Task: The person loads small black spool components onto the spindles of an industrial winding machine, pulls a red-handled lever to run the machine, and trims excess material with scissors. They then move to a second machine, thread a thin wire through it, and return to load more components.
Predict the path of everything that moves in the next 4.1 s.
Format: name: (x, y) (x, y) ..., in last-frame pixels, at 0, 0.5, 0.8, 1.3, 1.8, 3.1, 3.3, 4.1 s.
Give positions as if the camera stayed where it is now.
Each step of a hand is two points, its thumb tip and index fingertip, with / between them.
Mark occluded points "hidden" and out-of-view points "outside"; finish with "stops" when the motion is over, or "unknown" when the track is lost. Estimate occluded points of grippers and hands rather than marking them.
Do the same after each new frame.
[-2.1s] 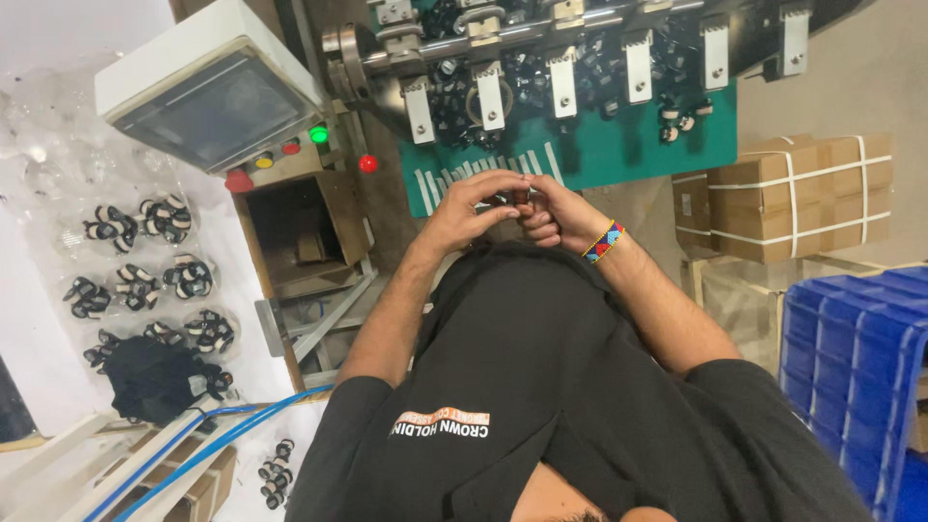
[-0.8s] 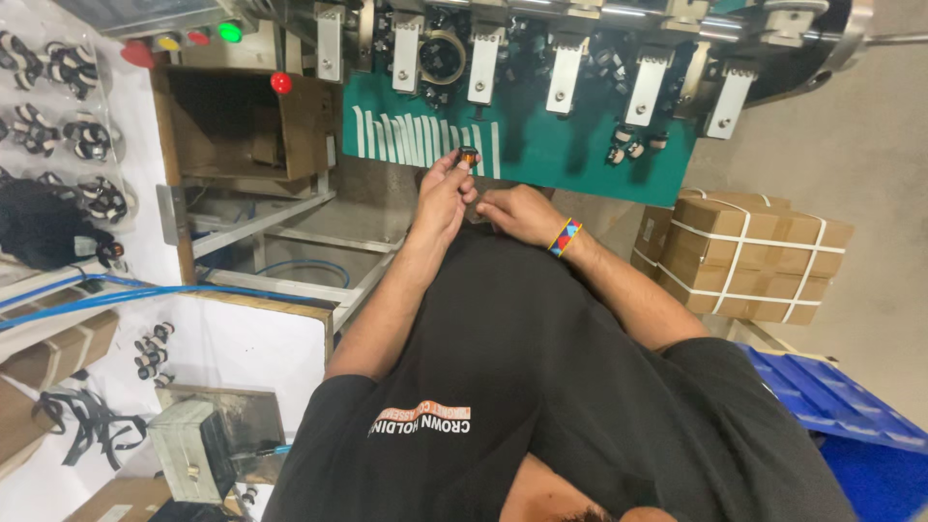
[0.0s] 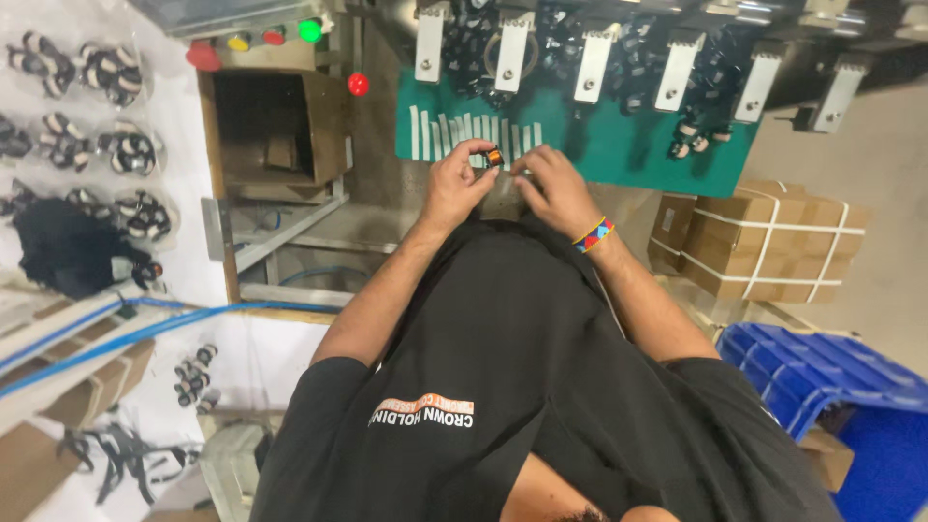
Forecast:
copper-wound black spool: (493, 157) (539, 160) (535, 153) (578, 149) (646, 194) (655, 167) (687, 141) (687, 141)
white tape strip: (518, 144) (538, 150) (534, 167) (569, 162) (598, 194) hidden hidden hidden
left hand: (495, 172)/(489, 146) (527, 174)/(537, 146) (517, 155)/(526, 135) (546, 158)/(549, 136) (575, 186)/(592, 175) (582, 127)/(573, 116) (596, 92)/(583, 70) (570, 169)/(566, 164)
right hand: (520, 183)/(519, 171) (543, 178)/(563, 156) (553, 188)/(558, 183) (594, 177)/(599, 172) (619, 181)/(626, 174) (638, 159)/(650, 143) (635, 163)/(648, 144) (602, 165)/(595, 146)

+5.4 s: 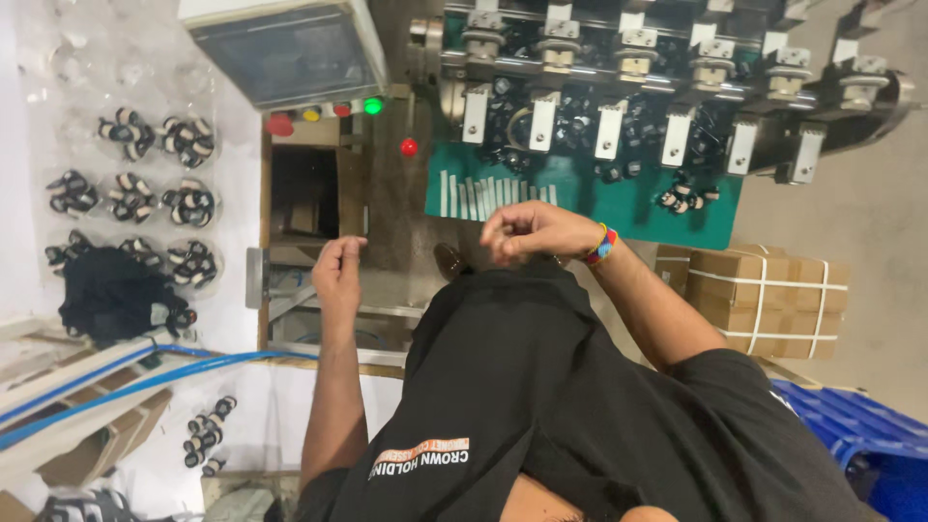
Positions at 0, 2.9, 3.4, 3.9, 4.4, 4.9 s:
left hand: (357, 240)/(365, 241) (367, 294)/(364, 284) (373, 292)/(368, 284) (402, 287)/(408, 275) (488, 265)/(488, 263) (630, 110)/(625, 74)

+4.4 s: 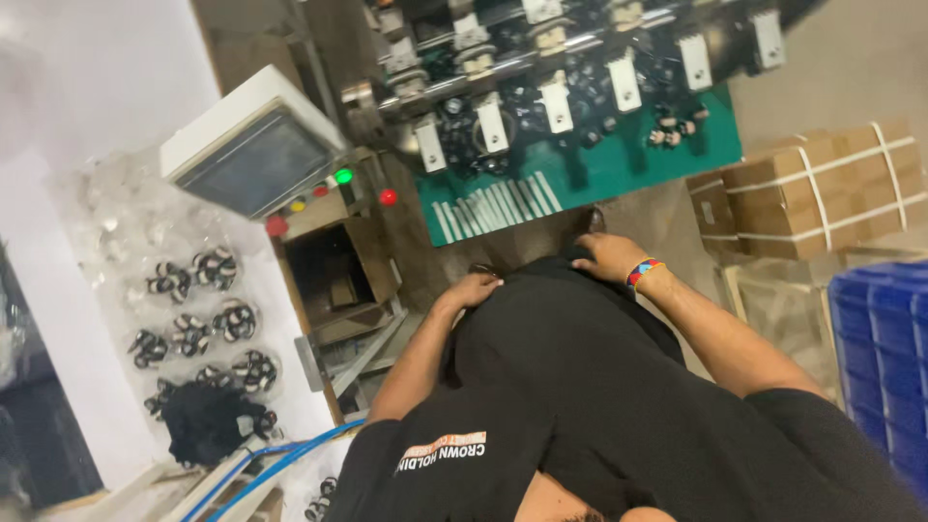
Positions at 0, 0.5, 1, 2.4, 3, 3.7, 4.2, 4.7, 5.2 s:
empty black spool: hidden hidden hidden hidden (659, 167) (702, 144) (751, 85) stops
empty black spool: hidden hidden hidden hidden (623, 196) (638, 197) (648, 197) (668, 144) (678, 107)
empty black spool: hidden hidden hidden hidden (629, 195) (647, 195) (660, 195) (649, 184) (638, 173)
left hand: (515, 274)/(516, 272) (584, 75)/(564, 46) (580, 86)/(546, 46) (545, 71)/(559, 59) (628, 163)/(635, 156) (669, 167)/(671, 137) (639, 177)/(631, 169) (661, 157)/(650, 140) (618, 165)/(626, 164)
right hand: (571, 264)/(574, 243) (702, 268)/(702, 259) (737, 273)/(733, 271) (726, 264)/(728, 262) (629, 182)/(633, 169) (668, 163)/(663, 153) (729, 103)/(704, 104) (687, 136)/(662, 149) (674, 113)/(654, 119)

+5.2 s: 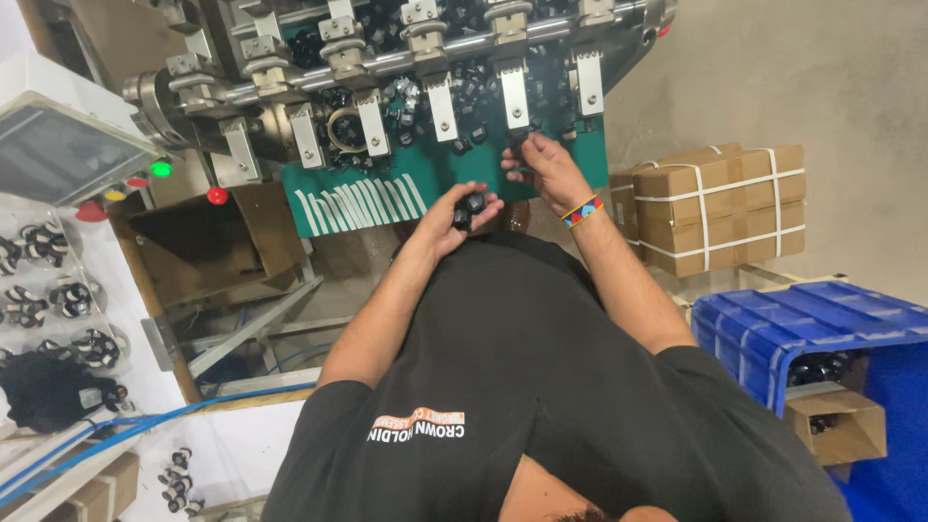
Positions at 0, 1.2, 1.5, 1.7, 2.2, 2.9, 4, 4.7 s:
empty black spool: (474, 202) (450, 149) stops
empty black spool: (463, 216) (406, 214) (390, 216) (378, 209) (326, 178) (324, 174) stops
empty black spool: (461, 222) hidden hidden hidden (305, 244) (280, 237) (265, 187) (258, 185)
left hand: (475, 182)/(488, 180) (429, 203)/(428, 189) (415, 215)/(400, 190) (402, 216)/(386, 187) (326, 218)/(333, 203) (299, 209)/(307, 220) (338, 268)/(345, 268) (315, 304)/(320, 304)
right hand: (525, 139)/(510, 140) (464, 150)/(460, 147) (463, 142)/(458, 145) (426, 187)/(421, 180) (351, 179)/(348, 179) (347, 162)/(350, 165) (292, 183)/(292, 184) (437, 271)/(451, 262)

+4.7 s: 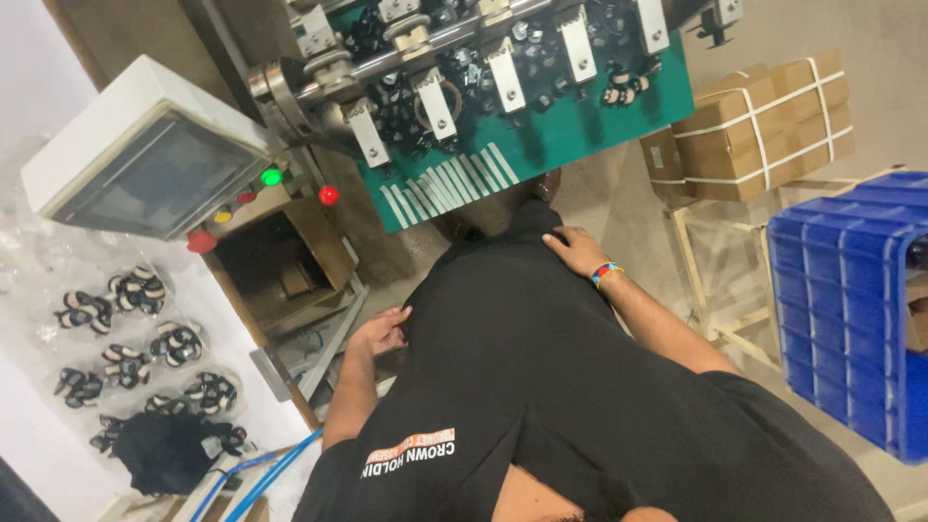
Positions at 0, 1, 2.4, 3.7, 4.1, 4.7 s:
short lever with red ball knob: (329, 196) (329, 196) (309, 172) (306, 176) (309, 178) (334, 179)
left hand: (418, 296)/(420, 296) (452, 224)/(454, 233) (286, 136)/(314, 153) (293, 142)/(314, 152) (297, 144)/(309, 156) (252, 148)/(275, 134)
right hand: (538, 234)/(544, 225) (640, 137)/(642, 148) outside unknown

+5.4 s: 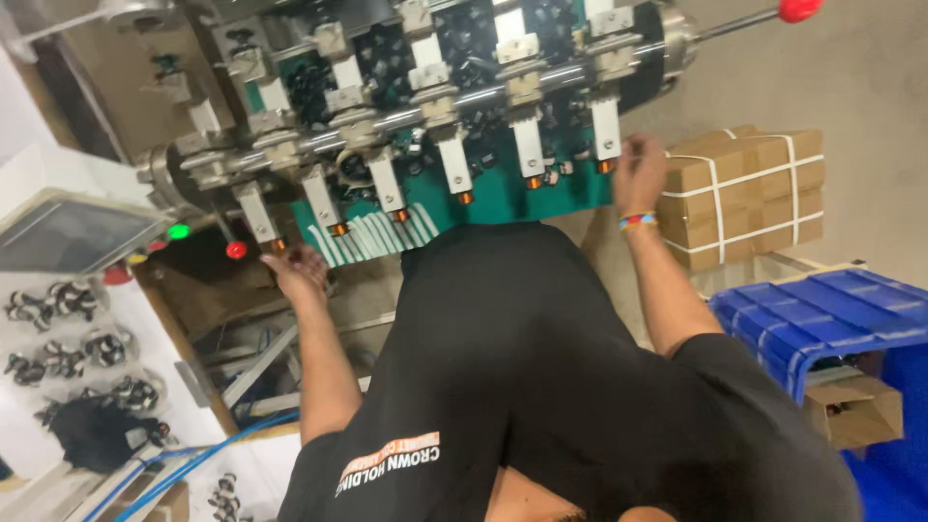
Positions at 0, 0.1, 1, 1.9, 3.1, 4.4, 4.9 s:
bunch of white-taped spools: (547, 174) (547, 174) (549, 155) (497, 200) (320, 342) (279, 504) hidden
left hand: (258, 244)/(302, 231) (351, 249)/(369, 263) (398, 279)/(399, 291) (397, 267)/(399, 270) (329, 321)/(330, 316) (301, 371)/(293, 364) (394, 311)/(406, 301)
right hand: (625, 128)/(634, 118) (566, 178)/(586, 143) (532, 174)/(528, 150) (480, 208)/(484, 194) (476, 240)/(476, 229) (482, 274)/(485, 261) (468, 177)/(469, 156)

